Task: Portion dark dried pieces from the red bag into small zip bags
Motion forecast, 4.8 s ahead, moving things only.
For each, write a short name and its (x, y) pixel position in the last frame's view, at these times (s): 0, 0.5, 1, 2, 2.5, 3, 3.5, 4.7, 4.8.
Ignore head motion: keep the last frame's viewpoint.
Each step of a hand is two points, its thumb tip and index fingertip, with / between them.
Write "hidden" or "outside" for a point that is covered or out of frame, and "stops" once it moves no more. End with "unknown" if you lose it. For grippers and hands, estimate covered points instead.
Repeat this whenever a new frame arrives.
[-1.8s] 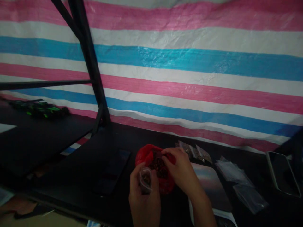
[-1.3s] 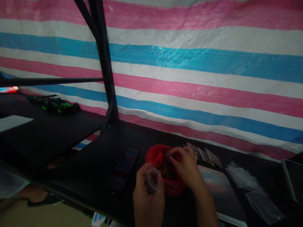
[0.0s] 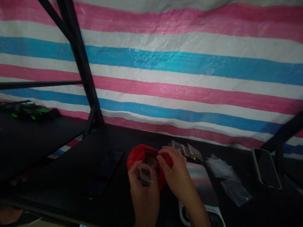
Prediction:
small clear zip bag: (145, 175) (186, 171) (196, 183) (196, 183) (196, 183) (187, 176) (168, 173) stops
left hand: (152, 164)/(142, 162) (169, 180)/(155, 162) (164, 179)/(154, 169) (168, 179)/(162, 171) (158, 179)/(155, 170) (173, 178)/(170, 168) (167, 169)/(164, 168) (162, 167)/(161, 170) (161, 167)/(161, 169)
right hand: (159, 157)/(158, 157) (192, 161)/(193, 168) (207, 161)/(203, 161) (205, 163)/(199, 163) (201, 165)/(197, 167) (195, 164)/(194, 170) (178, 166)/(178, 163) (166, 168)/(164, 158) (166, 167)/(165, 159)

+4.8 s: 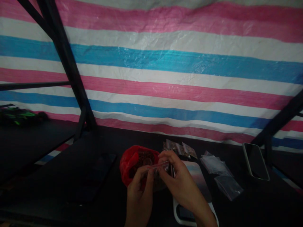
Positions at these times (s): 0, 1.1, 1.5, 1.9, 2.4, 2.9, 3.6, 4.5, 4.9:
small clear zip bag: (158, 173) (156, 174) (187, 150) (194, 150) stops
small clear zip bag: hidden hidden hidden hidden (205, 156) (157, 182) (127, 181) (125, 173) (115, 173)
left hand: (153, 168)/(154, 170) (146, 173)/(149, 167) (124, 173)/(128, 168) (120, 173)/(126, 170) (147, 179)/(146, 171) (160, 182)/(158, 168) (134, 176)/(131, 167) (129, 163)/(127, 167) (123, 163)/(120, 167)
right hand: (158, 168)/(157, 159) (161, 159)/(167, 153) (192, 146)/(193, 147) (203, 152)/(201, 151) (204, 153)/(204, 150) (164, 179)/(155, 168) (145, 166)/(141, 161) (145, 169)/(139, 162) (146, 169)/(142, 163)

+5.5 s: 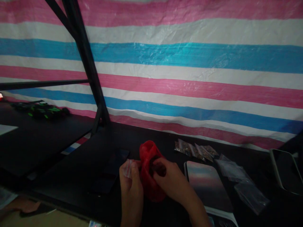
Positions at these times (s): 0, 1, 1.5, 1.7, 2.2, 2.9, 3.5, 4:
red plastic bag of dark dried pieces: (151, 170) (150, 168) (153, 170) (153, 171) (156, 174) (152, 158) stops
small clear plastic scoop cup: hidden hidden (155, 178) (159, 170) (162, 164) (160, 169) (162, 170) (160, 164)
small clear zip bag: (128, 170) (129, 186) (129, 194) (135, 186) (145, 176) (155, 177) (158, 177) (154, 174)
right hand: (154, 173)/(149, 167) (166, 189)/(156, 181) (161, 183)/(155, 176) (164, 172)/(160, 167) (165, 164)/(163, 160) (164, 173)/(160, 167) (168, 177)/(161, 169) (167, 174)/(157, 164)

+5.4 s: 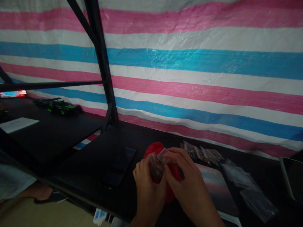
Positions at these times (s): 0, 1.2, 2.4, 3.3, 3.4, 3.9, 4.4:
small clear plastic scoop cup: (162, 156) (167, 175) (167, 170) (166, 165) (166, 165) (164, 161) (162, 162)
small clear zip bag: (156, 169) (149, 182) (153, 182) (146, 170) (149, 170) (154, 171) (155, 171)
left hand: (162, 167)/(153, 156) (156, 178)/(145, 173) (159, 179)/(152, 175) (157, 165)/(148, 164) (158, 164)/(149, 162) (162, 167)/(153, 162) (160, 169)/(156, 159)
right hand: (168, 165)/(160, 158) (176, 182)/(166, 174) (174, 178)/(166, 169) (169, 167)/(168, 162) (170, 166)/(169, 161) (166, 164)/(166, 159) (167, 171)/(159, 164)

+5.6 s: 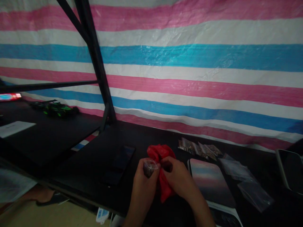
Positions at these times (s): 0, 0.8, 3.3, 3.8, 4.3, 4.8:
small clear plastic scoop cup: hidden (157, 159) (152, 161) (167, 164) (166, 166) (164, 164)
small clear zip bag: (150, 168) (151, 168) (149, 170) (153, 177) (136, 172) (141, 171)
left hand: (158, 163)/(154, 163) (159, 167)/(154, 156) (156, 165)/(152, 162) (155, 176)/(154, 173) (150, 168)/(141, 168) (154, 168)/(147, 167)
right hand: (162, 167)/(158, 165) (161, 167)/(154, 157) (158, 167)/(148, 155) (174, 168)/(166, 163) (169, 172)/(164, 165) (165, 169)/(163, 165)

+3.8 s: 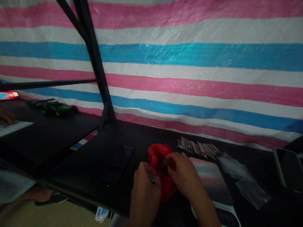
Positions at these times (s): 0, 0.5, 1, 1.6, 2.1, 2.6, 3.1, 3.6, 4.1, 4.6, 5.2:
red plastic bag of dark dried pieces: (161, 169) (158, 167) (162, 169) (166, 172) (166, 172) (166, 172) (166, 172) (166, 172) (166, 172) (164, 167) (155, 165)
small clear plastic scoop cup: (166, 162) (165, 165) (163, 162) (159, 159) (157, 159) hidden hidden hidden hidden hidden hidden
small clear zip bag: (152, 175) (135, 171) (140, 170) (153, 168) (150, 169) (138, 167) (159, 167) (173, 165) (181, 164) (179, 158) (170, 164)
left hand: (154, 174)/(153, 172) (149, 166)/(140, 166) (153, 167)/(146, 165) (161, 164)/(157, 162) (160, 164)/(153, 163) (152, 162)/(138, 157) (152, 159)/(151, 154) (172, 169)/(168, 156) (170, 166)/(166, 155) (149, 169)/(155, 161) (171, 175)/(165, 165)
right hand: (173, 167)/(165, 162) (168, 170)/(163, 164) (164, 168)/(162, 163) (162, 162)/(160, 156) (161, 157)/(160, 155) (168, 160)/(165, 159) (165, 153)/(160, 156) (177, 150)/(173, 155) (182, 155)/(180, 154) (180, 149)/(178, 150) (170, 151)/(171, 154)

